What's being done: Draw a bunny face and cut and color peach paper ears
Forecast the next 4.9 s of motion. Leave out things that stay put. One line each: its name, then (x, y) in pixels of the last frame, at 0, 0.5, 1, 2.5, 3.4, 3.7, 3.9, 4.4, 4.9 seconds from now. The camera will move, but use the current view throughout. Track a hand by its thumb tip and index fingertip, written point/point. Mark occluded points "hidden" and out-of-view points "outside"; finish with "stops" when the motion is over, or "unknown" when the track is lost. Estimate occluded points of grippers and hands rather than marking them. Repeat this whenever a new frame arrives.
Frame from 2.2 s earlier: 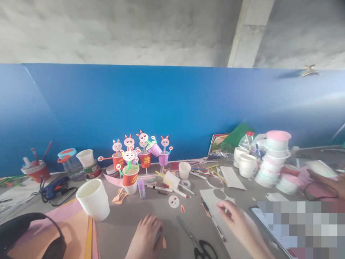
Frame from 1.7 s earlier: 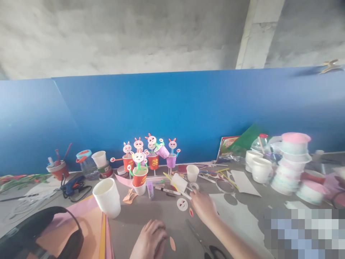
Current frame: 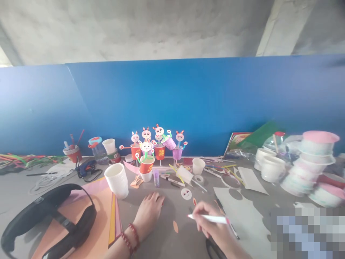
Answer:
white marker with red end: (209, 218) (192, 219) (190, 221) stops
red marker cap: (161, 227) (163, 200) stops
left hand: (158, 206)/(163, 206) (166, 233)/(179, 233) (167, 232)/(179, 229) (168, 234)/(179, 232) (168, 234)/(178, 233) (168, 234)/(177, 235) (167, 234)/(176, 235) (167, 235)/(179, 232) (167, 233)/(178, 232)
right hand: (193, 212)/(197, 220) (182, 221)/(187, 224) (182, 221)/(185, 226) (181, 222)/(186, 226) (184, 225)/(187, 227) (185, 227)/(188, 228) (186, 227)/(188, 228) (182, 220)/(186, 226) (182, 221)/(186, 226)

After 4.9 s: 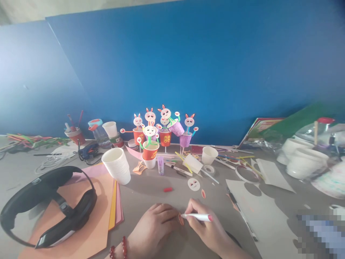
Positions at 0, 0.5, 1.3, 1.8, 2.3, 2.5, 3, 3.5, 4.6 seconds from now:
right hand: (188, 215)/(193, 220) (190, 216)/(195, 221) (193, 221)/(196, 222) (191, 216)/(194, 221) (189, 217)/(194, 222) (189, 217)/(195, 222) (188, 216)/(193, 221) (187, 216)/(193, 220) (191, 218)/(195, 222)

